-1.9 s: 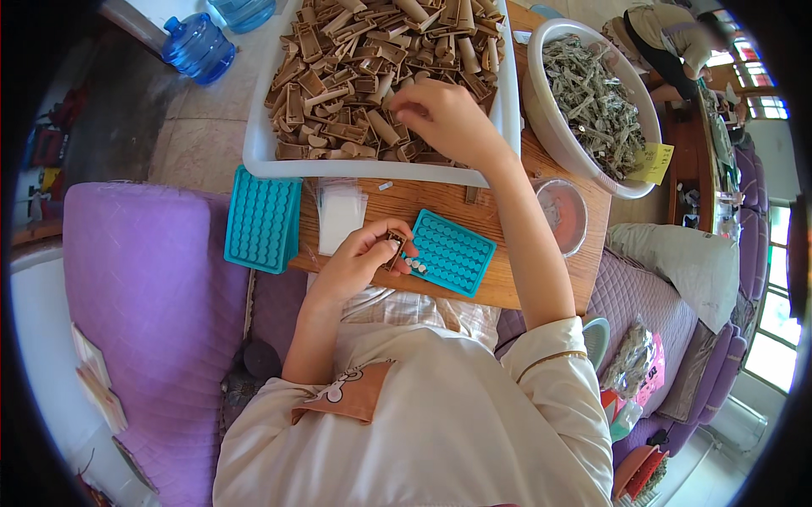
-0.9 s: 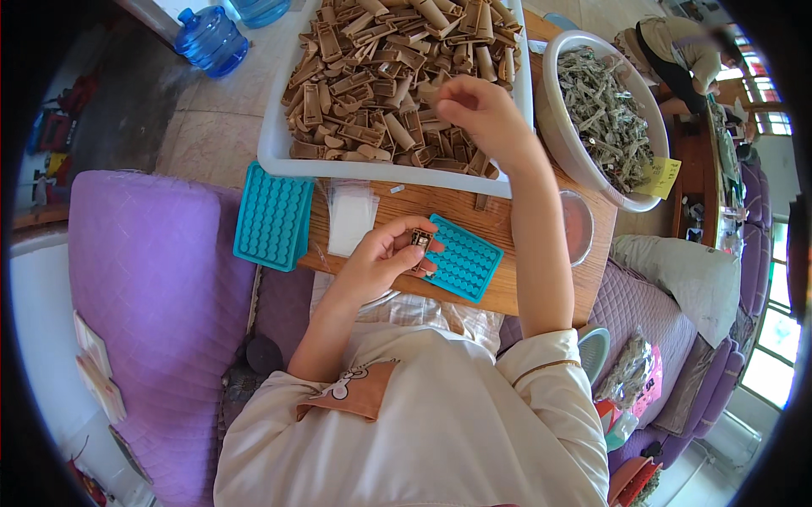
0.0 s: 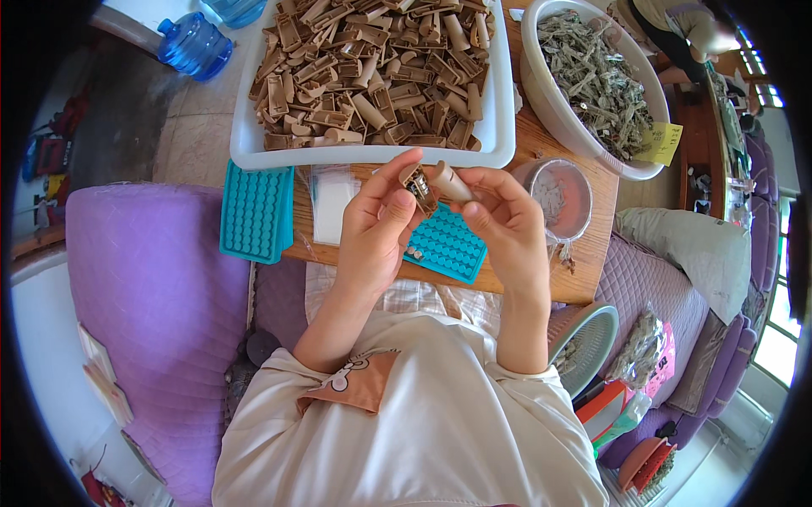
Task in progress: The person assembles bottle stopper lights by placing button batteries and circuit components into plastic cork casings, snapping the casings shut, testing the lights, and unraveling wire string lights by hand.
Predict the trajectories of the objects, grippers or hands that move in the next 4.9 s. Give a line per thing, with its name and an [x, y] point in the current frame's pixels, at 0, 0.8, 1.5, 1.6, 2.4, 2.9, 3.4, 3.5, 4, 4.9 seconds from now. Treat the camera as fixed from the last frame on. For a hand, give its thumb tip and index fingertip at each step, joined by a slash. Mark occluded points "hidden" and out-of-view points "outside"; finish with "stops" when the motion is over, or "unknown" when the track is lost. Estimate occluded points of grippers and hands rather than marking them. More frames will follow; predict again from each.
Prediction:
brown cork casing half: [419, 189] [431, 193] [441, 203] [446, 203] [378, 189] [408, 191] [446, 219] [450, 228] [453, 234] hidden
brown cork casing cover: [449, 184] [444, 194] [447, 209] [449, 211] [383, 189] [413, 189] [450, 218] [454, 227] [457, 233] hidden
wire string light with circuit board: [416, 181] [412, 171] [424, 175] [432, 173] [434, 194] [457, 223] [462, 266] [456, 270] [450, 273] hidden
left hand: [406, 187]/[413, 152] [434, 203]/[437, 168] [460, 216]/[449, 174] [462, 216]/[451, 180] [354, 171]/[399, 166] [384, 173]/[418, 155] [415, 191]/[459, 188] [427, 202]/[466, 197] [441, 211]/[474, 208] [507, 225]/[517, 208]
right hand: [462, 206]/[463, 174] [448, 220]/[457, 200] [445, 224]/[455, 212] [442, 225]/[450, 212] [544, 204]/[542, 190] [556, 190]/[554, 183] [523, 208]/[516, 193] [501, 217]/[497, 202] [481, 234]/[485, 220] [602, 352]/[604, 332]

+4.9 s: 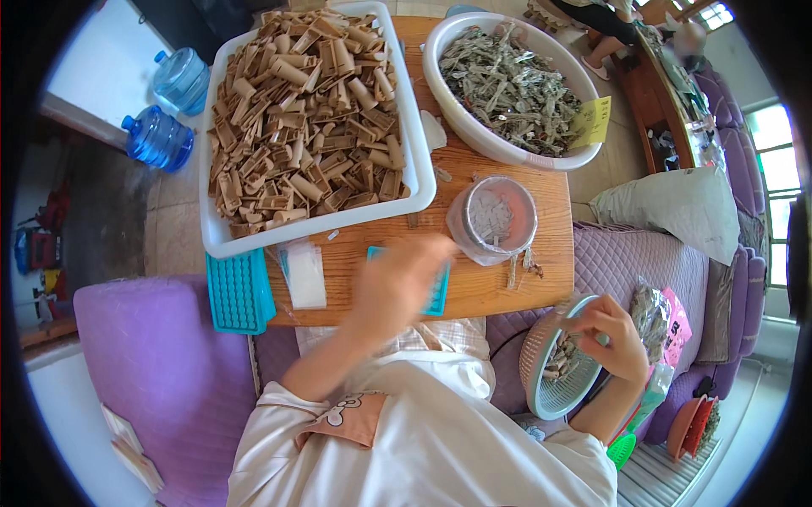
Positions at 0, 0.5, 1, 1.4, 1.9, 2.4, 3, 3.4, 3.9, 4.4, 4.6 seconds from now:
brown cork casing half: hidden hidden [310, 174] [319, 169] hidden hidden [336, 171] [340, 171] [336, 190] [376, 258] [375, 260]
wire string light with circuit board: hidden hidden hidden hidden hidden hidden hidden [557, 121] [596, 51] [411, 241] [416, 248]
left hand: [439, 256]/[443, 239] [324, 170]/[307, 156] [330, 169]/[322, 161] [333, 171]/[326, 148] [340, 169]/[328, 140] [340, 173]/[330, 145] [347, 175]/[336, 146] [350, 175]/[341, 146] [358, 183]/[344, 164] [416, 257]/[410, 221] [419, 260]/[412, 229]
right hand: [581, 343]/[576, 324] [523, 131]/[529, 127] [561, 62]/[552, 54] [589, 47]/[566, 25] [577, 63]/[570, 55] [580, 53]/[569, 50] [563, 85]/[561, 60] [559, 121]/[561, 111] [610, 56]/[587, 42] [423, 249]/[420, 222] [428, 259]/[426, 234]

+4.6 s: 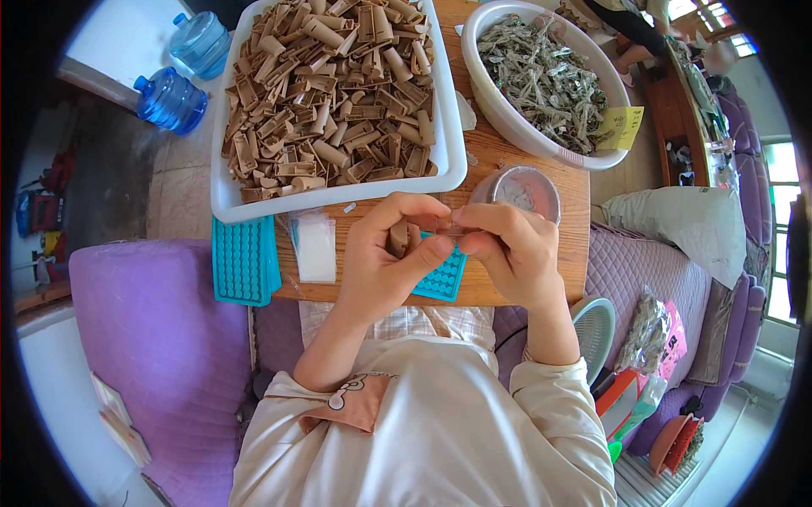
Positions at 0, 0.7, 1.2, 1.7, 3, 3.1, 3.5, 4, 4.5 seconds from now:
brown cork casing half: [402, 238] [398, 216] [403, 216] [413, 233] [389, 223] [388, 222] [389, 219] [395, 223] [405, 247]
wire string light with circuit board: [449, 229] [465, 217] [419, 229] [428, 238] [383, 216] [381, 215] [382, 212] [389, 217] [405, 244]
left hand: [451, 243]/[445, 209] [427, 231]/[434, 188] [392, 232]/[407, 183] [419, 261]/[414, 206] [378, 224]/[382, 188] [375, 222]/[379, 188] [365, 218]/[375, 186] [377, 218]/[392, 196] [412, 251]/[405, 223]
right hand: [460, 242]/[463, 215] [464, 227]/[483, 206] [435, 238]/[440, 229] [436, 245]/[449, 239] [433, 240]/[450, 200] [433, 238]/[448, 202] [422, 242]/[431, 209] [433, 240]/[425, 199] [420, 259]/[420, 232]

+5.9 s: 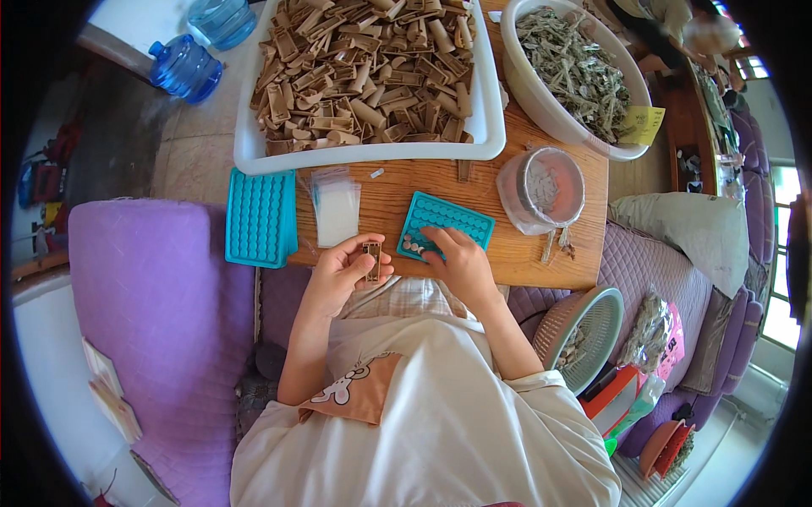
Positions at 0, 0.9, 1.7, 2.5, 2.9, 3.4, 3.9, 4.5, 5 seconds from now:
brown cork casing half: [372, 261] [393, 251] [388, 257] [382, 260] [399, 267] [405, 270] [410, 267] [394, 238] [382, 211]
wire string light with circuit board: [372, 251] [394, 240] [387, 245] [382, 249] [398, 256] [405, 261] [416, 262] [397, 226] [379, 193]
silver button battery: [420, 250] [406, 247] [387, 250] [382, 254] hidden hidden hidden hidden [381, 196]
silver button battery: hidden hidden [414, 249] [418, 234] [410, 254] [406, 263] hidden hidden [383, 201]
silver button battery: hidden hidden [410, 239] [410, 239] [413, 253] [408, 266] hidden hidden [386, 207]
left hand: [373, 255]/[381, 239] [397, 245]/[402, 226] [389, 252]/[396, 234] [384, 252]/[394, 241] [399, 261]/[410, 248] [410, 272]/[415, 254] [416, 274]/[423, 260] [398, 232]/[415, 226] [379, 200]/[391, 183]
right hand: [430, 254]/[430, 237] [424, 250]/[421, 233] [425, 253]/[421, 240] [425, 241]/[426, 229] [421, 256]/[421, 249] [423, 268]/[424, 264] [431, 269]/[424, 243] [440, 149]/[442, 132] [428, 124]/[423, 103]

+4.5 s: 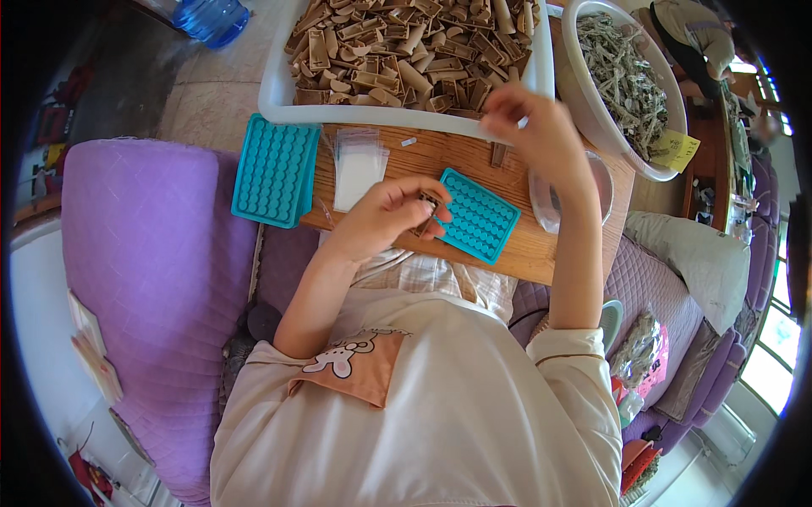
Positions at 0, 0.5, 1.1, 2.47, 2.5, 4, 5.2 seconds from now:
brown cork casing half: [424, 214] [416, 183] [426, 165] [477, 180] [478, 178] [476, 181] [495, 210]
wire string light with circuit board: [429, 202] [416, 164] [422, 147] [483, 145] [484, 144] [491, 205] [501, 245]
brown cork casing cover: hidden hidden [457, 112] [491, 184] [492, 182] [481, 179] [499, 209]
silver button battery: hidden [419, 168] [424, 149] hidden hidden hidden hidden
silver button battery: hidden [419, 173] [426, 156] hidden hidden hidden hidden
silver button battery: hidden [420, 179] [427, 162] hidden hidden hidden hidden
left hand: [429, 209]/[447, 205] [417, 171]/[430, 155] [413, 152]/[428, 131] [483, 206]/[478, 151] [486, 206]/[481, 151] [457, 167]/[482, 150] [469, 175]/[508, 186]
right hand: [487, 131]/[492, 114] [473, 101]/[470, 80] [469, 109]/[461, 100] [487, 212]/[500, 180] [486, 212]/[499, 181] [564, 186]/[569, 184] [546, 210]/[549, 200]

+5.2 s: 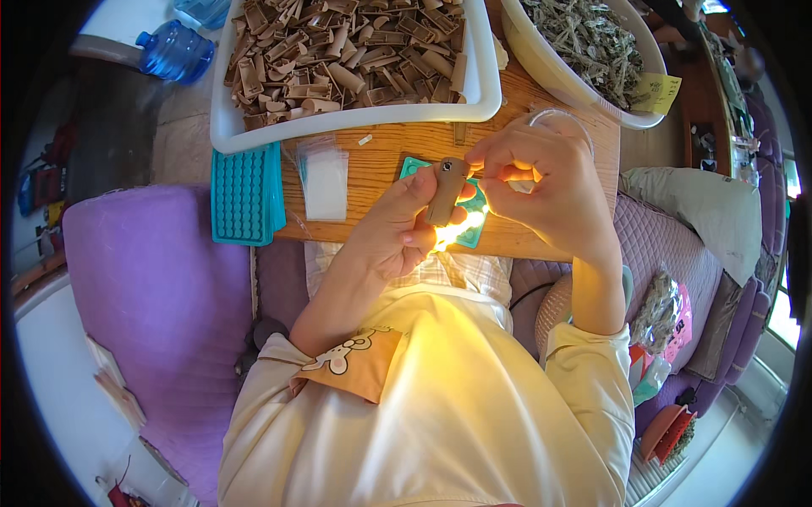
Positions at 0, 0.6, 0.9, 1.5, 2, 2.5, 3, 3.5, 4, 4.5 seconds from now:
brown cork casing half: [443, 193] [438, 205] [441, 210] [443, 199] [457, 189] [456, 180] [472, 208] [489, 209] [523, 202] hidden
wire string light with circuit board: [457, 228] [462, 220] [462, 230] [429, 230] [443, 219] [417, 204] [386, 186] [461, 134] [501, 143] hidden
brown cork casing cover: [448, 191] [442, 205] [445, 210] [447, 199] [461, 189] [462, 180] [477, 211] [495, 208] [528, 201] hidden
left hand: [404, 164]/[456, 165] [410, 180]/[451, 176] [419, 182]/[452, 183] [432, 175]/[453, 178] [446, 163]/[469, 168] [459, 165]/[467, 151] [474, 221]/[481, 192] [518, 260]/[501, 160] [552, 229]/[536, 180] [424, 31]/[403, 32]
right hand: [493, 182]/[494, 171] [481, 191]/[482, 176] [483, 190]/[485, 182] [478, 183]/[478, 176] [491, 180]/[495, 171] [485, 172]/[489, 164] [505, 160]/[444, 178] [514, 226]/[469, 212] [542, 213]/[501, 208] [640, 315]/[650, 304]

